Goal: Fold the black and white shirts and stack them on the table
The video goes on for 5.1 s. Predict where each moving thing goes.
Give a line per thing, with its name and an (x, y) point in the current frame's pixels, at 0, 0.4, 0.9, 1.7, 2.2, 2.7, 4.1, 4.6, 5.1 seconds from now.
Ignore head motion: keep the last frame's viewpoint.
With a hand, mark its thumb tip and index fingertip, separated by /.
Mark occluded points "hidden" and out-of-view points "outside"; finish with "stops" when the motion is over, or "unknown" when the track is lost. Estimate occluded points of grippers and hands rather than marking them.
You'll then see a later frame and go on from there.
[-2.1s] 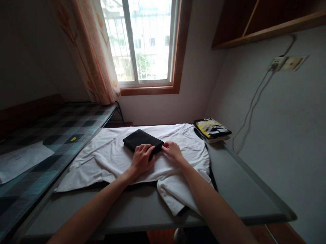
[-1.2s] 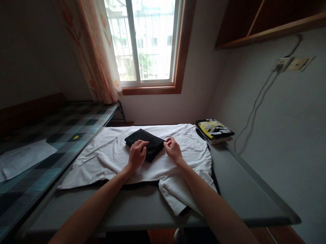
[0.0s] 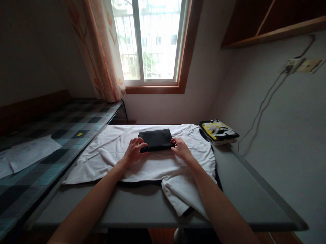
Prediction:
folded black shirt: (155, 140) (156, 140) (156, 140) (155, 140) (155, 139) (155, 139) (170, 140) (201, 130) (237, 117)
left hand: (148, 152)/(147, 147) (143, 152)/(149, 147) (145, 151)/(147, 150) (151, 154)/(149, 140) (150, 152)/(156, 147) (152, 152)/(154, 149) (158, 152)/(159, 156) (162, 154)/(159, 161) (162, 154)/(157, 161)
right hand: (174, 147)/(170, 143) (173, 144)/(170, 143) (174, 146)/(171, 146) (157, 154)/(159, 141) (161, 154)/(161, 141) (159, 151)/(155, 146) (172, 134)/(173, 132) unknown

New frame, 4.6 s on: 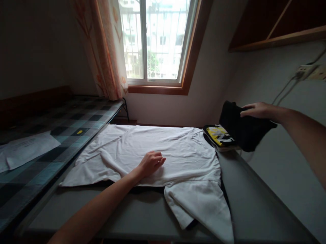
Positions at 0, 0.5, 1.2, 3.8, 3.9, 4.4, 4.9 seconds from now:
folded black shirt: (207, 134) (245, 124) (228, 132) (224, 134) stops
left hand: (165, 159)/(161, 166) (164, 159)/(159, 166) (164, 160)/(160, 166) (163, 160)/(162, 164) (163, 159)/(164, 160) (162, 160)/(163, 150) (146, 150)/(143, 141)

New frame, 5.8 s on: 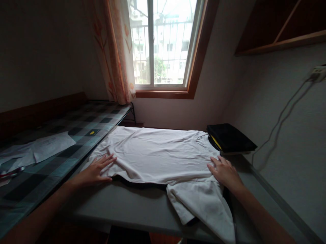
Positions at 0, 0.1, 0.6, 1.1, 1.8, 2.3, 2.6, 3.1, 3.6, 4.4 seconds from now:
left hand: (110, 179)/(116, 159) (112, 172)/(117, 160) (114, 161)/(120, 155) (114, 161)/(119, 154) (106, 154)/(107, 153) (108, 153)/(103, 148) (109, 154)/(106, 151) (106, 152)/(102, 149) (108, 154)/(106, 151) (117, 166)/(123, 158)
right hand: (210, 164)/(211, 158) (213, 165)/(215, 159) (212, 166)/(206, 157) (210, 163)/(205, 156) (215, 163)/(213, 157) (217, 163)/(213, 159) (217, 164)/(212, 160) (218, 164)/(213, 159) (218, 165)/(215, 160) (216, 177)/(204, 169)

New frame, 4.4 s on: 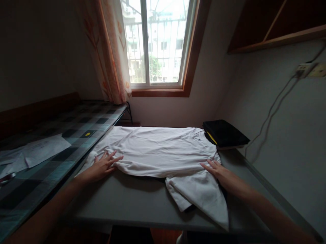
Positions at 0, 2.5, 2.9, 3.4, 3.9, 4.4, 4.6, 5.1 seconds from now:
right hand: (213, 172)/(201, 164) (209, 161)/(208, 164) (214, 166)/(213, 170) unknown

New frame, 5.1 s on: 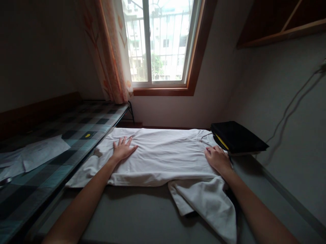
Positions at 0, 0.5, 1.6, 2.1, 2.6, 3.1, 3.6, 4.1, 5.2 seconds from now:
left hand: (137, 146)/(131, 138) (135, 146)/(132, 139) (154, 188)/(170, 171) (149, 174)/(161, 160) (125, 176)/(138, 160) (107, 170)/(112, 159) (114, 159)/(117, 151) (120, 164)/(122, 149) (175, 187)/(180, 180)
right hand: (206, 151)/(206, 150) (207, 160)/(209, 163) (204, 160)/(206, 163) (220, 163)/(228, 165) (221, 164)/(224, 162) (222, 161)/(214, 155) (217, 155)/(211, 151) (222, 158)/(222, 154) (204, 161)/(201, 160)

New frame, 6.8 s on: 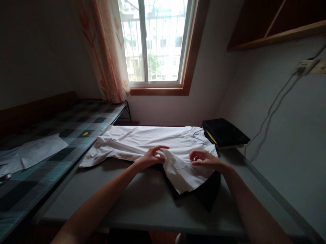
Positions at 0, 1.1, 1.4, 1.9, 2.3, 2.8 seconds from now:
left hand: (167, 162)/(168, 151) (160, 139)/(157, 143) (158, 143)/(158, 137) (161, 139)/(160, 141) (158, 144)/(157, 141) (112, 160)/(117, 152)
right hand: (192, 163)/(191, 160) (192, 158)/(185, 151) (188, 161)/(185, 151) (193, 146)/(193, 149) (194, 154)/(194, 150) (200, 157)/(208, 162)

